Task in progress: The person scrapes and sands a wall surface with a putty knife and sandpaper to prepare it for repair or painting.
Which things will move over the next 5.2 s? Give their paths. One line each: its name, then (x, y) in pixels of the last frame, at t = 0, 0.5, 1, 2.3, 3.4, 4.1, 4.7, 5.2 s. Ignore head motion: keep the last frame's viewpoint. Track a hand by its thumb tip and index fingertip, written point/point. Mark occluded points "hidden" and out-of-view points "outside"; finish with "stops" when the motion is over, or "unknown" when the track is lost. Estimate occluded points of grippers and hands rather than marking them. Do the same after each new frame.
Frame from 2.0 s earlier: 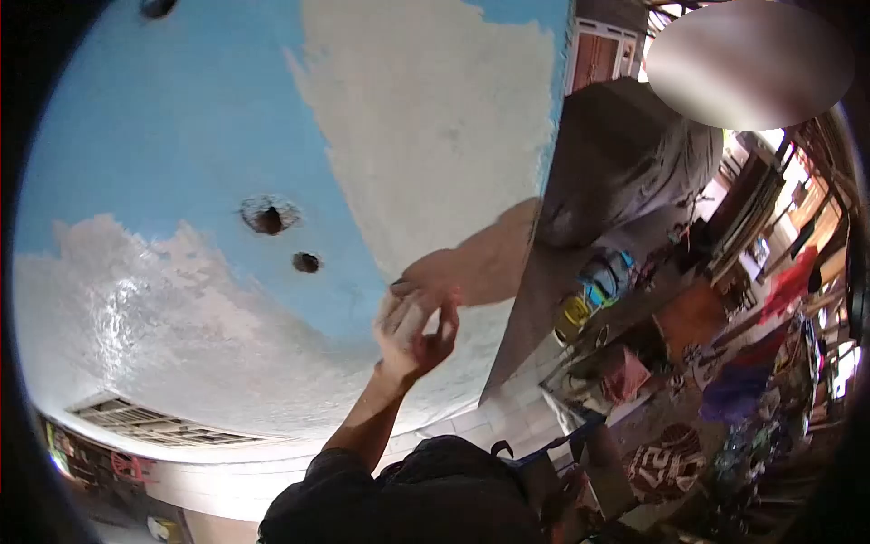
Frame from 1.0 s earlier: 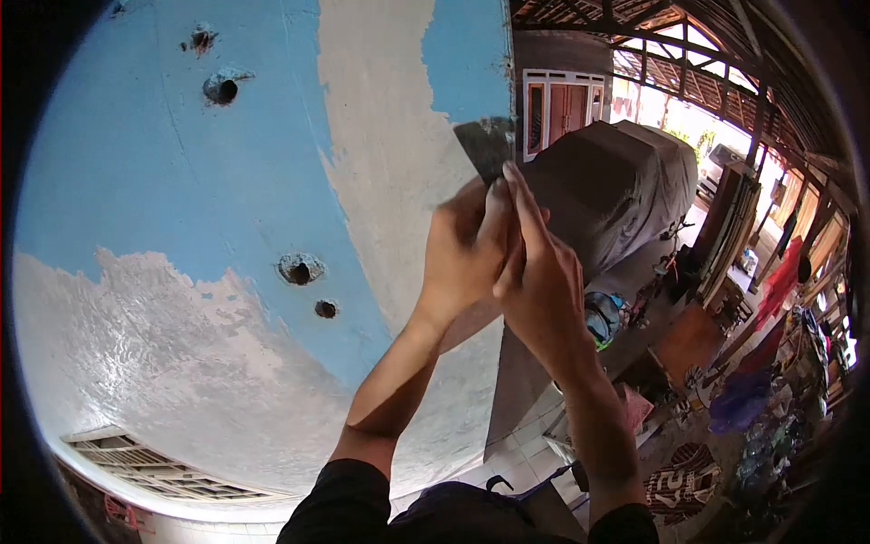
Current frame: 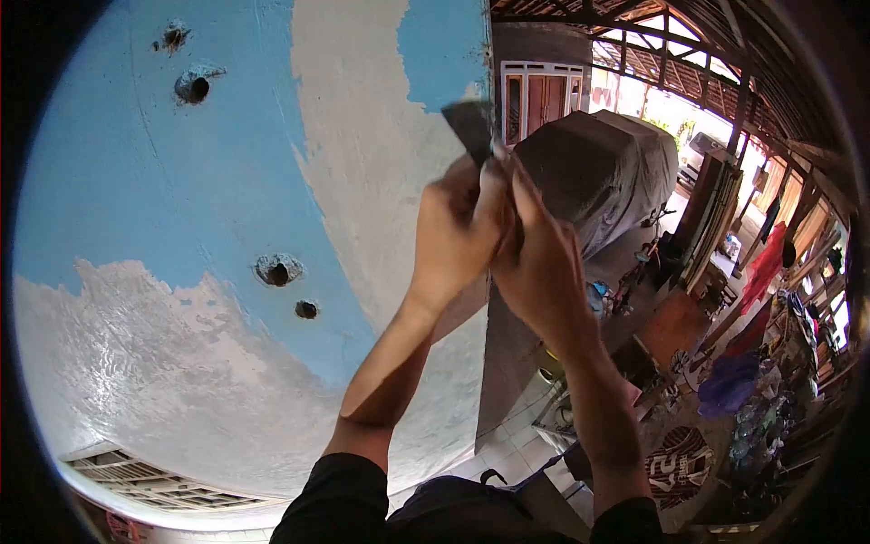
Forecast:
metal putty knife: (478, 150) (477, 229) (483, 224) (479, 182) (483, 155) (468, 156) (455, 164) (452, 151)
left hand: (496, 172)/(497, 202) (490, 235)/(497, 263) (494, 241)/(502, 262) (494, 187)/(494, 214) (498, 166)/(492, 189) (369, 284)/(388, 278) (353, 332)/(363, 335) (356, 338)/(365, 337)
right hand: (503, 219)/(512, 150) (486, 283)/(508, 217) (491, 287)/(505, 227) (495, 226)/(512, 163) (501, 213)/(517, 145) (479, 191)/(494, 132) (468, 206)/(470, 148) (460, 197)/(462, 135)

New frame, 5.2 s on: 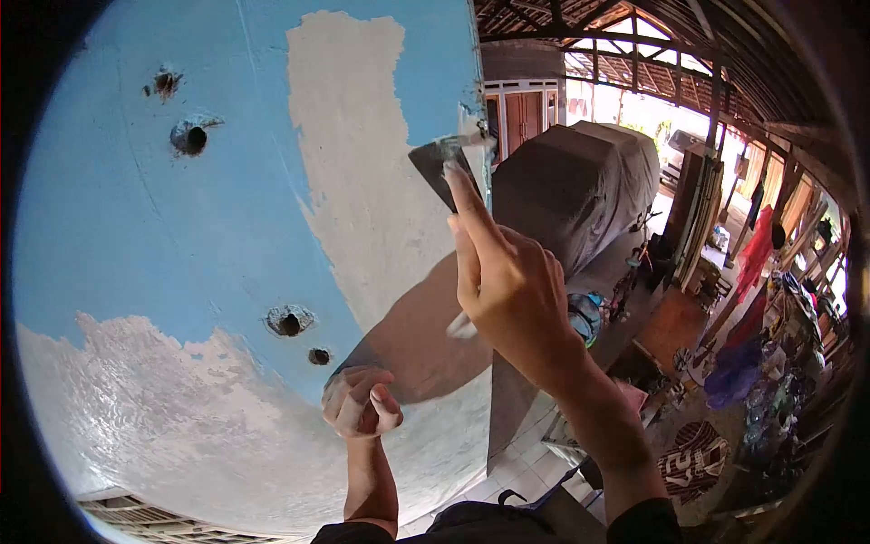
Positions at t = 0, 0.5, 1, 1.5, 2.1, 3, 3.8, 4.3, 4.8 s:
metal putty knife: (454, 193) (447, 188) (432, 177) (429, 158) (436, 134) (438, 171) (433, 153) (413, 161) (416, 97)
right hand: (464, 238)/(463, 177) (457, 234)/(457, 172) (447, 227)/(446, 162) (441, 215)/(445, 147) (436, 188)/(452, 117) (448, 207)/(437, 156) (443, 197)/(443, 125) (423, 215)/(441, 129) (420, 161)/(440, 88)

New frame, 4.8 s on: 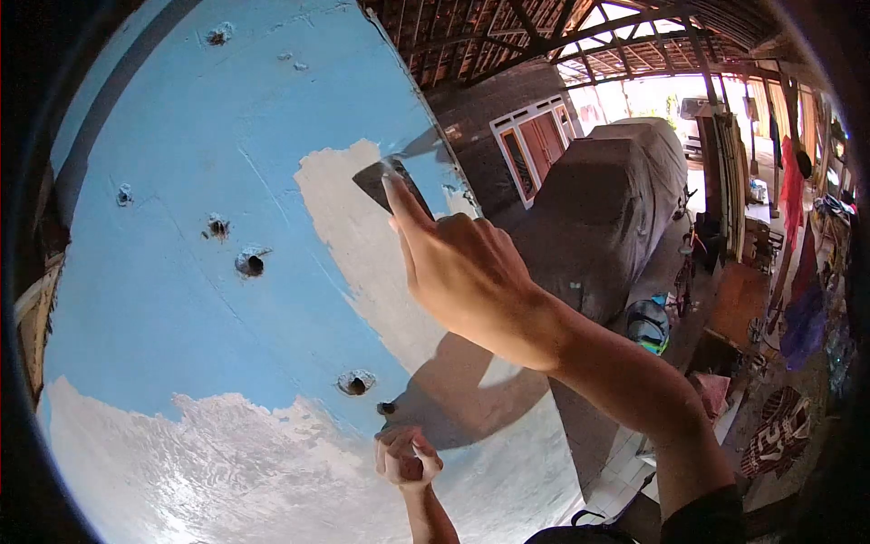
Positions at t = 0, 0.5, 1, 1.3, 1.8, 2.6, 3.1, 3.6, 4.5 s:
metal putty knife: (398, 201) (389, 174) (413, 247) (409, 223) (412, 205) (407, 173) (450, 247) (456, 252) (449, 238)
left hand: (412, 433)/(413, 433) (412, 435)/(415, 434) (414, 437)/(417, 437) (413, 438)/(418, 439) (413, 439)/(419, 441) (413, 440)/(420, 445) stops
right hand: (416, 248)/(414, 188) (404, 217)/(405, 165) (424, 276)/(423, 219) (426, 260)/(422, 205) (427, 243)/(428, 194) (418, 205)/(422, 160) (462, 285)/(458, 234) (465, 280)/(462, 231) (460, 257)/(456, 211)

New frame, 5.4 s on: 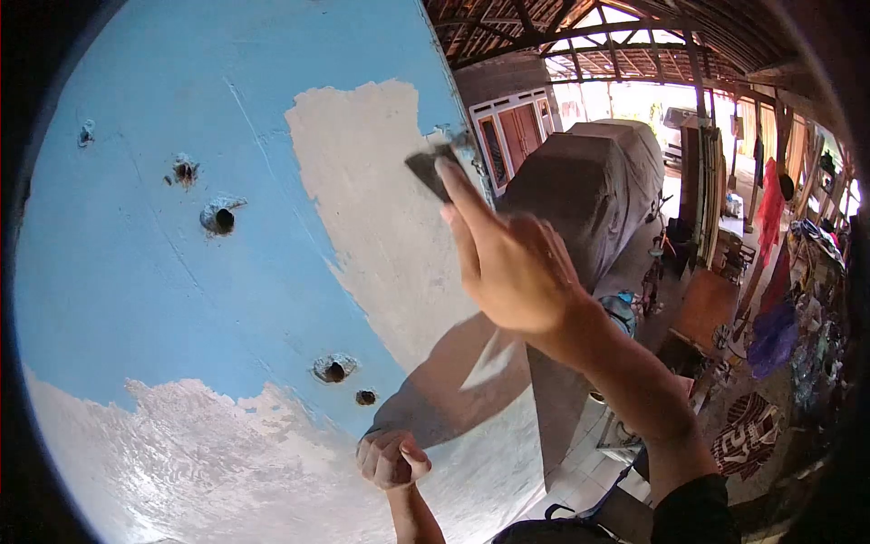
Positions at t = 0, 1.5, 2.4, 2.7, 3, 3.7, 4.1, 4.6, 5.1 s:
metal putty knife: (446, 186) (453, 151) (441, 119) (443, 112) (441, 99) (593, 423) (569, 460) (538, 450) (569, 459)
left hand: (399, 436)/(407, 442) (401, 441)/(407, 444) (397, 443)/(404, 447) (398, 443)/(404, 448) (398, 443)/(407, 447) (400, 431)/(408, 438) (524, 437)/(522, 431) (542, 448)/(550, 461) (492, 437)/(496, 429)
right hand: (456, 216)/(459, 161) (467, 190)/(466, 137) (451, 160)/(454, 119) (450, 152)/(452, 111) (453, 140)/(455, 112) (586, 445)/(587, 413) (571, 473)/(577, 447) (546, 477)/(548, 447) (574, 478)/(574, 459)

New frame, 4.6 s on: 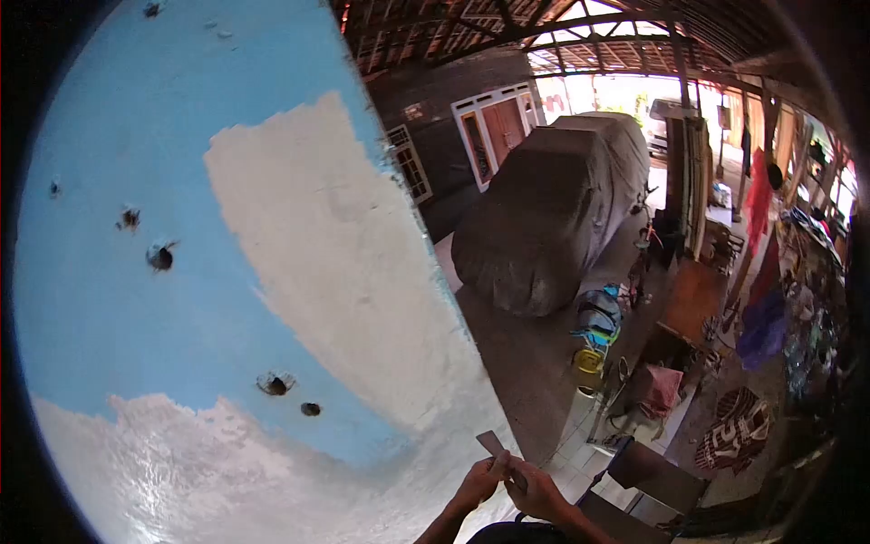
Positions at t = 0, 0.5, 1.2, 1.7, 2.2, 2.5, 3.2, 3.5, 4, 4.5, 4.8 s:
metal putty knife: (500, 457) (534, 466) (384, 255) (377, 228) (386, 233) (391, 235) (387, 213) (379, 199) (370, 175) (399, 190) (388, 155)
left hand: (505, 455)/(515, 467) (446, 446)/(450, 438) (352, 458)/(344, 450) (352, 457)/(344, 452) (351, 457)/(345, 451) (350, 456)/(346, 450) (352, 457)/(350, 452) stops
right hand: (508, 485)/(509, 455) (540, 485)/(540, 466) (427, 334)/(405, 281) (417, 302)/(390, 254) (415, 294)/(396, 252) (418, 293)/(401, 254) (420, 276)/(400, 238) (411, 258)/(395, 221) (407, 246)/(391, 204) (435, 255)/(414, 216) (443, 240)/(416, 184)

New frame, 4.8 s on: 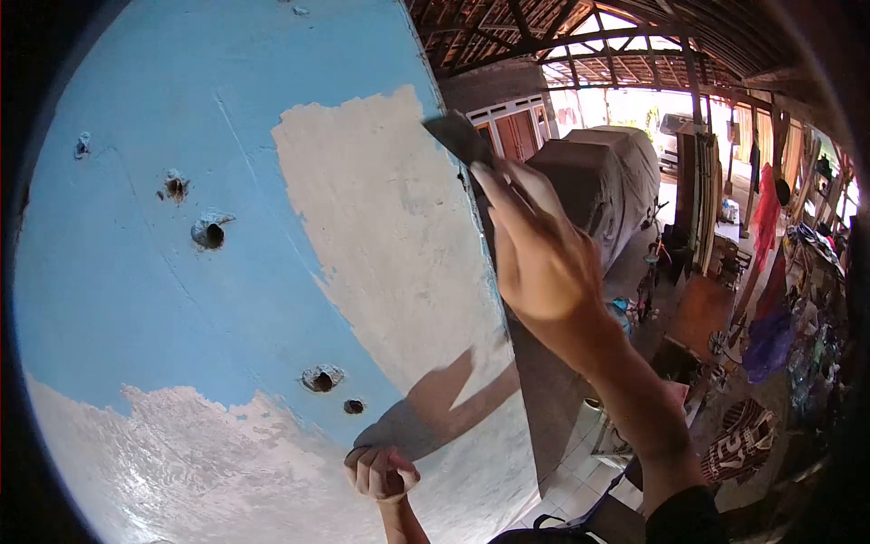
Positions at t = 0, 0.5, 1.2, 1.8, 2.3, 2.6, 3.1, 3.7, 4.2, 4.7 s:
metal putty knife: (472, 152) (495, 224) (517, 308) (445, 189) (438, 183) (438, 177) (435, 146) (429, 127) (445, 164) (441, 158)
left hand: (388, 457)/(390, 452) (388, 456)/(389, 452) (393, 448)/(391, 447) (401, 428)/(400, 428) (396, 431)/(397, 428) (402, 423)/(404, 419) (397, 415)/(398, 407) (401, 418)/(404, 415) stops
right hand: (516, 237)/(501, 182) (569, 295)/(556, 259) (543, 355)/(528, 325) (481, 255)/(462, 203) (474, 236)/(460, 183) (477, 225)/(457, 177) (481, 213)/(458, 166) (477, 192)/(453, 144) (491, 239)/(463, 186) (485, 220)/(459, 171)

